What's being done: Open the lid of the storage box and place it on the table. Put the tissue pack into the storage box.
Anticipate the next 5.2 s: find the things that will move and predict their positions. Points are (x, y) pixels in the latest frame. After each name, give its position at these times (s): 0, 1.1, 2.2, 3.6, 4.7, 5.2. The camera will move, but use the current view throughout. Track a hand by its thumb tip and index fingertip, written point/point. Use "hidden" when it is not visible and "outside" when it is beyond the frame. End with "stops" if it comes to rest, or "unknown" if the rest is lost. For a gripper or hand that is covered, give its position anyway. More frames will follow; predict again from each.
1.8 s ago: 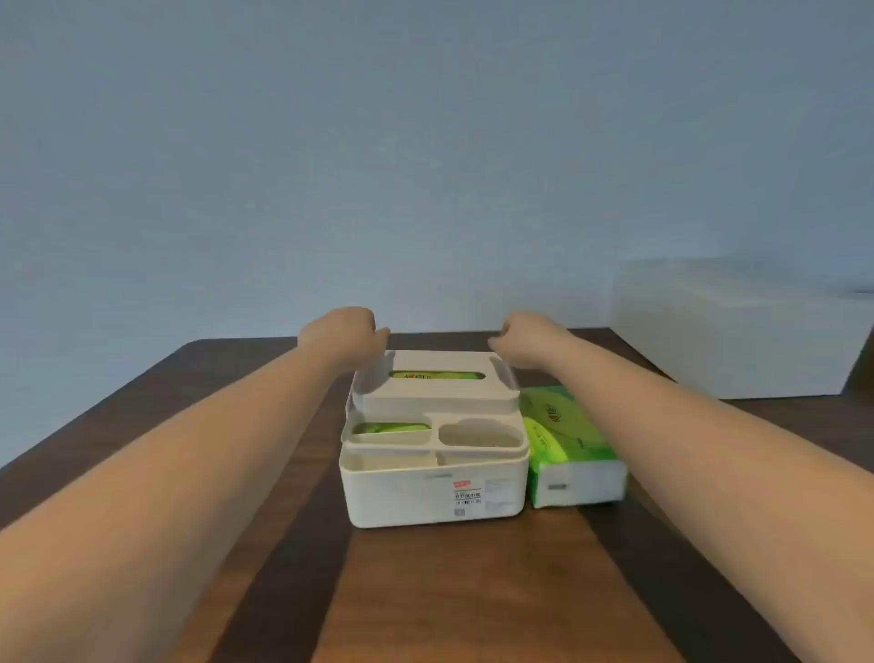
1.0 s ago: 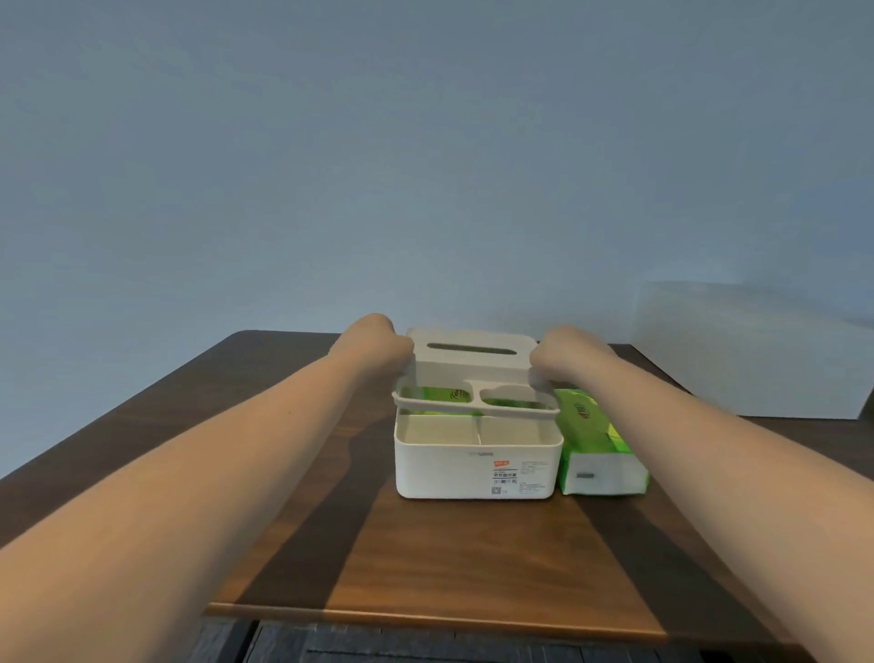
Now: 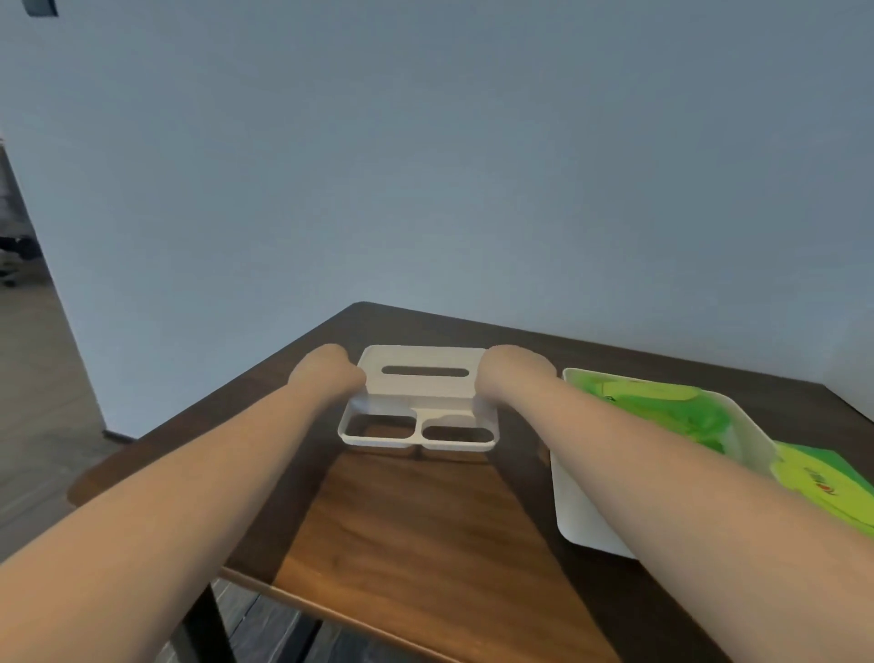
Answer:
white slotted storage box lid: (422, 395) (430, 414) (430, 414) (430, 414) (420, 411) (420, 395)
flat crumpled green tissue pack: (655, 410) (655, 410) (689, 397) (563, 380) (585, 392) (585, 392)
full green tissue pack: (826, 485) (826, 485) (861, 546) (676, 419) (697, 419) (697, 419)
left hand: (345, 382)/(346, 384) (435, 356)/(435, 361) (616, 363)/(611, 362) (514, 373)/(506, 353) (389, 369)/(369, 359) (371, 372)/(365, 362)
right hand: (488, 403)/(490, 391) (548, 356)/(539, 361) (746, 490)/(785, 439) (640, 439)/(573, 371) (469, 384)/(476, 372) (465, 375)/(477, 375)

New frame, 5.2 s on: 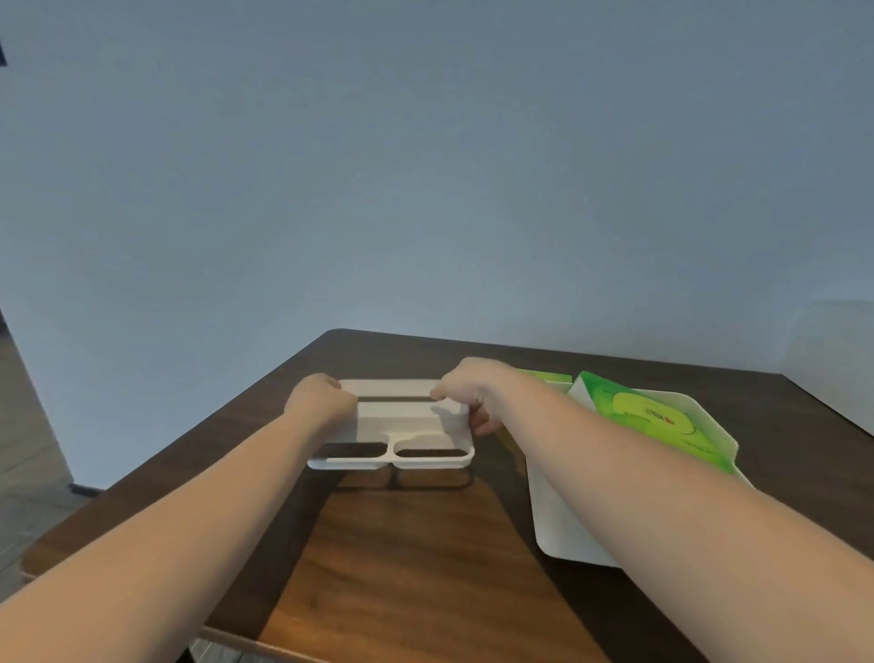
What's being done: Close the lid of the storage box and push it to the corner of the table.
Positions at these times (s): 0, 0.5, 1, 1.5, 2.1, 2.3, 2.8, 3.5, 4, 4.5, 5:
white slotted storage box lid: (393, 421) (541, 373) (643, 436) (627, 440) (623, 438) (628, 441) (643, 437) (643, 443) (637, 440) (640, 438) (739, 407)
white plastic storage box: (608, 496) (608, 496) (608, 496) (608, 496) (608, 496) (608, 496) (629, 511) (629, 516) (623, 512) (624, 510) (720, 477)
full green tissue pack: (654, 422) (654, 422) (654, 422) (654, 422) (654, 422) (654, 422) (654, 422) (654, 422) (654, 422) (663, 425) (763, 391)
left hand: (344, 400)/(339, 391) (456, 327)/(459, 339) (540, 381)/(543, 389) (524, 396)/(534, 395) (524, 389)/(544, 398) (529, 392)/(542, 408) (551, 452)/(579, 454) (559, 457)/(556, 414) (540, 452)/(541, 408) (562, 460)/(551, 481) (650, 422)/(655, 441)
right hand: (437, 396)/(450, 395) (606, 335)/(609, 329) (730, 423)/(734, 434) (710, 420)/(715, 437) (711, 424)/(712, 437) (708, 421)/(719, 439) (761, 479)/(736, 428) (757, 489)/(746, 491) (763, 495)/(723, 427) (751, 515)/(727, 508) (858, 503)/(831, 483)

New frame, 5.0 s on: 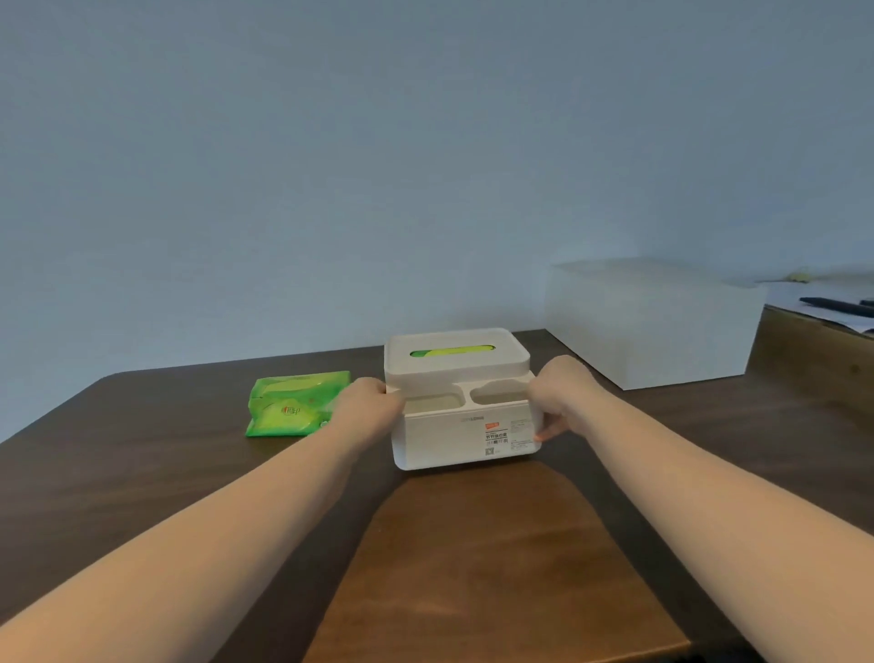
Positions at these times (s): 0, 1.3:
white slotted storage box lid: (457, 368) (517, 307)
white plastic storage box: (466, 429) (524, 345)
full green tissue pack: (452, 351) (514, 299)
left hand: (392, 398)/(398, 414) (477, 328)/(476, 333)
right hand: (541, 422)/(530, 412) (570, 320)/(569, 327)

